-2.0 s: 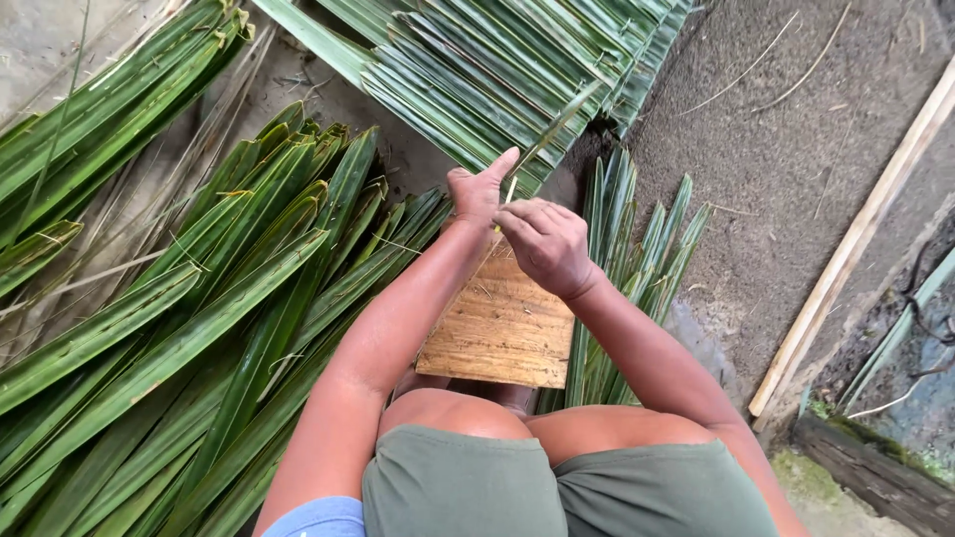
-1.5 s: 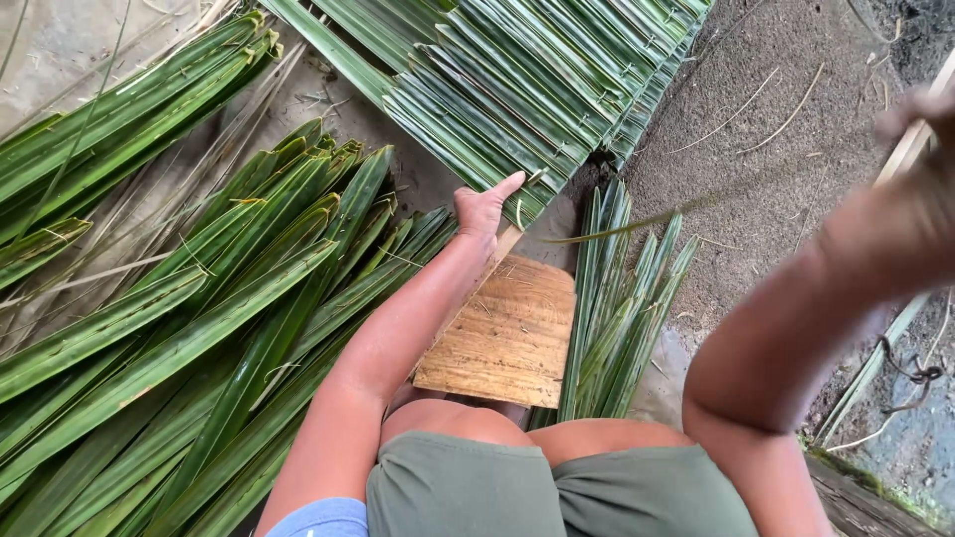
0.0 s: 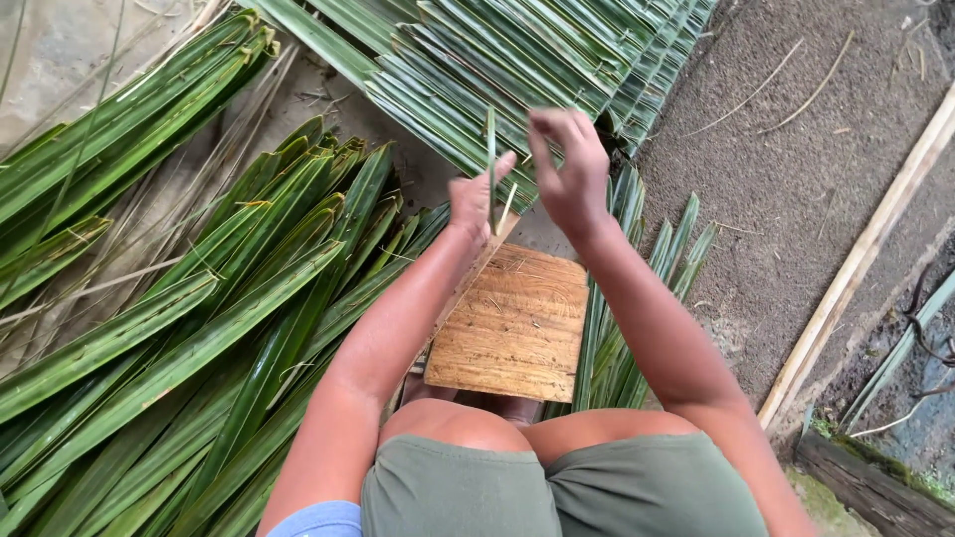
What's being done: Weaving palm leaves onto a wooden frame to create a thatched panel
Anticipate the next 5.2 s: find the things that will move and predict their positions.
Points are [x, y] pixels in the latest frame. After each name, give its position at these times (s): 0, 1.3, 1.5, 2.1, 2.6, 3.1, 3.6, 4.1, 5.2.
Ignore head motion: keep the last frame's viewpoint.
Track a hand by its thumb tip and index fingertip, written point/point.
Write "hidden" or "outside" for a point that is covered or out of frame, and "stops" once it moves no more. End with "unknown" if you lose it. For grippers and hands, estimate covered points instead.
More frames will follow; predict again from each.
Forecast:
thin binding strip: [491, 164] [458, 136] [459, 127] [533, 151] stops
small bunch of long green palm leaves: hidden hidden hidden hidden hidden [647, 350] [647, 350] [686, 341] [576, 334]
left hand: [516, 158]/[498, 175] [520, 161]/[498, 165] [517, 163]/[496, 161] [514, 207]/[522, 222] [532, 187]/[540, 196] [527, 243]/[534, 254] [581, 290]/[590, 292] [600, 330]/[601, 328] [606, 294]/[603, 282]
right hand: [519, 140]/[519, 122] [492, 222]/[499, 260] [489, 225]/[496, 259] [547, 182]/[559, 154] [625, 280]/[628, 266] [643, 360]/[651, 352] [624, 380]/[651, 384] [720, 318]/[682, 300] [675, 364]/[680, 356]

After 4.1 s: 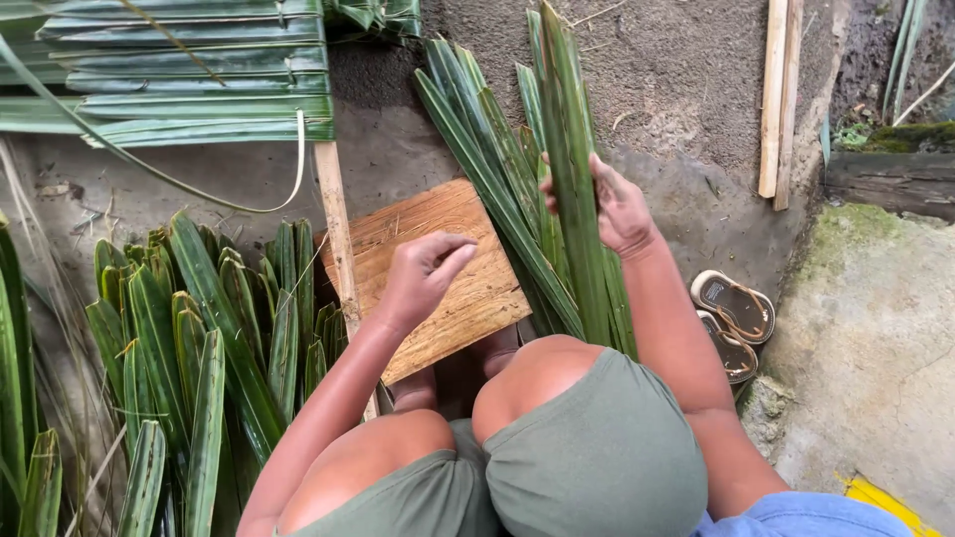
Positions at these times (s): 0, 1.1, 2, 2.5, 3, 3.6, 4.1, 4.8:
small bunch of long green palm leaves: [577, 194] [490, 246] [475, 212] [473, 211] [439, 190] [345, 219] [342, 176] [344, 170]
left hand: [470, 251]/[473, 246] [464, 206]/[462, 191] [496, 231]/[486, 214] [496, 227]/[485, 210] [470, 205]/[457, 188] [284, 218]/[279, 223] [278, 168]/[268, 170] [287, 164]/[281, 167]
right hand: [594, 150]/[550, 155] [615, 202]/[617, 191] [482, 208]/[480, 203] [480, 205]/[483, 196] [492, 228]/[490, 216] [355, 234]/[355, 224] [337, 193]/[337, 174] [333, 184]/[336, 169]

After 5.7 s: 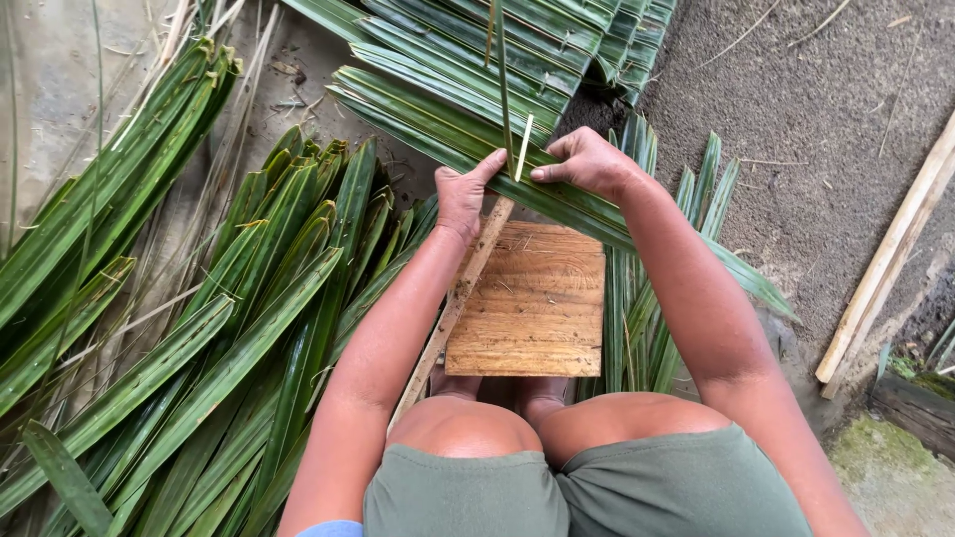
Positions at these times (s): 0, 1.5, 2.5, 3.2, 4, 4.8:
small bunch of long green palm leaves: [530, 175] [523, 168] [452, 135] [417, 117] [410, 123] [416, 125]
left hand: [509, 157]/[493, 155] [504, 153]/[488, 150] [464, 148]/[466, 144] [483, 141]/[470, 143] [489, 137]/[475, 143] [483, 141]/[471, 151]
right hand: [530, 183]/[537, 180] [534, 192]/[548, 174] [507, 155]/[516, 151] [500, 148]/[507, 145] [509, 137]/[508, 135] [520, 174]/[517, 178]

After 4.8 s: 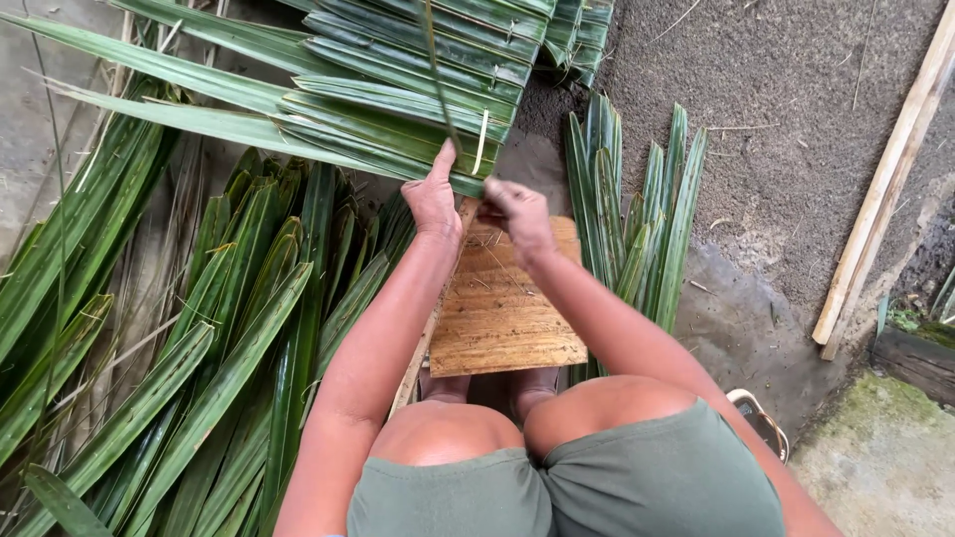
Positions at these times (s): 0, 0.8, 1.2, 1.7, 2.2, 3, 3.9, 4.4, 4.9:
small bunch of long green palm leaves: [380, 137] [376, 127] [375, 122] stops
left hand: [451, 146]/[441, 157] [450, 140]/[440, 148] [453, 131]/[442, 140] [459, 140]/[447, 144] [463, 129]/[448, 140] [458, 131]/[442, 136] [458, 127]/[445, 139] [452, 127]/[444, 148] [459, 130]/[447, 149]
right hand: [491, 176]/[489, 179] [485, 162]/[480, 171] [487, 155]/[480, 164] [493, 151]/[486, 158] [490, 148]/[483, 154] [493, 136]/[481, 126] [486, 143]/[481, 146] [467, 181]/[471, 175] [475, 174]/[480, 166]

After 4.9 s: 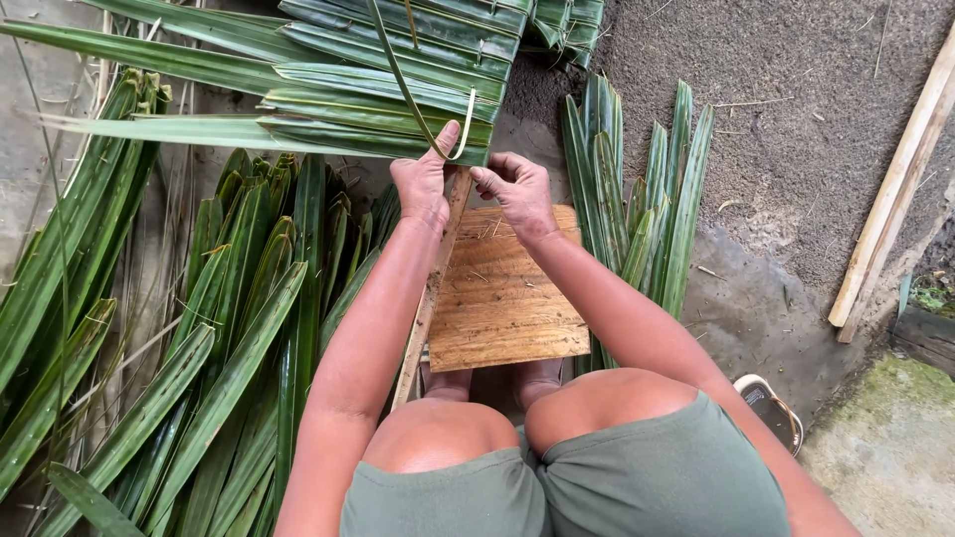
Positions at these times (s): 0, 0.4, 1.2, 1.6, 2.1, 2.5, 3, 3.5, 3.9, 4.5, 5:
palm thatch panel on wooden slat: [406, 52] [408, 57] [411, 58] [410, 61] [405, 60] [391, 63] [384, 69] [397, 68] [389, 76] stops
thin binding strip: [406, 90] [406, 90] [406, 90] [406, 90] [406, 90] [423, 91] [497, 144] [517, 191] [500, 181] [470, 194] [430, 154]
small bunch of long green palm leaves: [370, 116] [374, 115] [368, 109] stops
left hand: [455, 125]/[444, 145] [459, 120]/[442, 130] [458, 121]/[439, 126] [451, 110]/[436, 118] [458, 117]/[441, 123] [452, 113]/[452, 120] [445, 113]/[443, 116] [444, 113]/[443, 118] [438, 111]/[439, 117] [446, 110]/[449, 122] [447, 112]/[449, 120]
right hand: [472, 170]/[478, 161] [478, 116]/[477, 120] [468, 104]/[478, 108] [469, 112]/[479, 117] [467, 113]/[471, 121] [424, 43]/[422, 24] [443, 29]/[445, 23] [468, 87]/[476, 83] [460, 98]/[468, 98] [463, 97]/[468, 100] [471, 94]/[473, 104]

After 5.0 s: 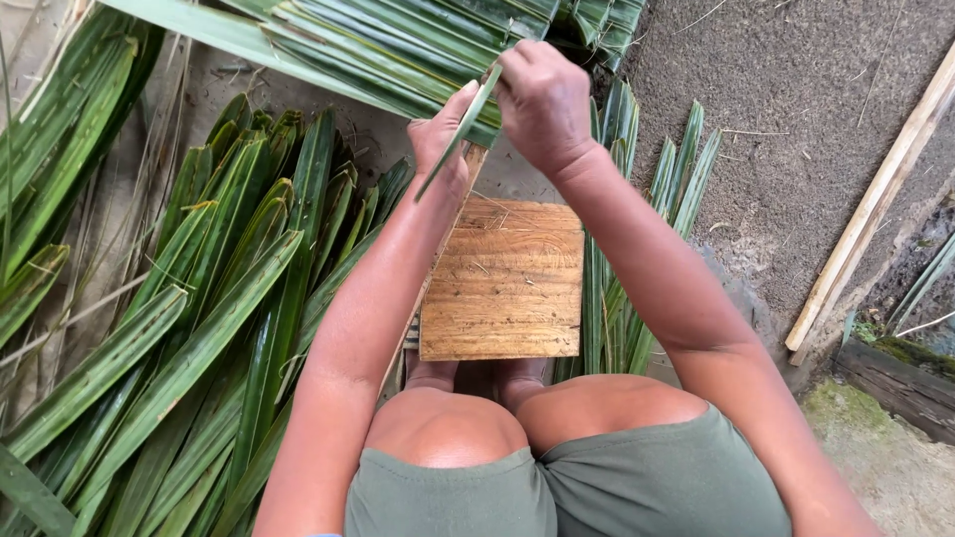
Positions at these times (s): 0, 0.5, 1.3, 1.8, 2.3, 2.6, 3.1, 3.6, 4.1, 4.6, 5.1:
palm thatch panel on wooden slat: [418, 42] [426, 43] [427, 44] [430, 46] [431, 46] [430, 40] [440, 25] [449, 14] [437, 16] [430, 18] [441, 18]
thin binding strip: [463, 127] [421, 107] [438, 129] [451, 139] [465, 140] [464, 129] [479, 103] [530, 122] [480, 76] [465, 106] [447, 79]
left hand: [468, 90]/[468, 100] [469, 91]/[465, 103] [475, 92]/[466, 97] [476, 96]/[469, 104] [477, 96]/[468, 99] [472, 88]/[467, 103] [472, 90]/[460, 120] [447, 79]/[442, 103] [447, 75]/[440, 104] [447, 75]/[438, 113] [450, 82]/[444, 112]
right hand: [502, 74]/[504, 84] [497, 112]/[493, 98] [506, 103]/[503, 114] [497, 105]/[497, 117] [495, 104]/[498, 117] [499, 124]/[504, 104] [465, 188]/[455, 186] outside [426, 48]/[436, 42] stops

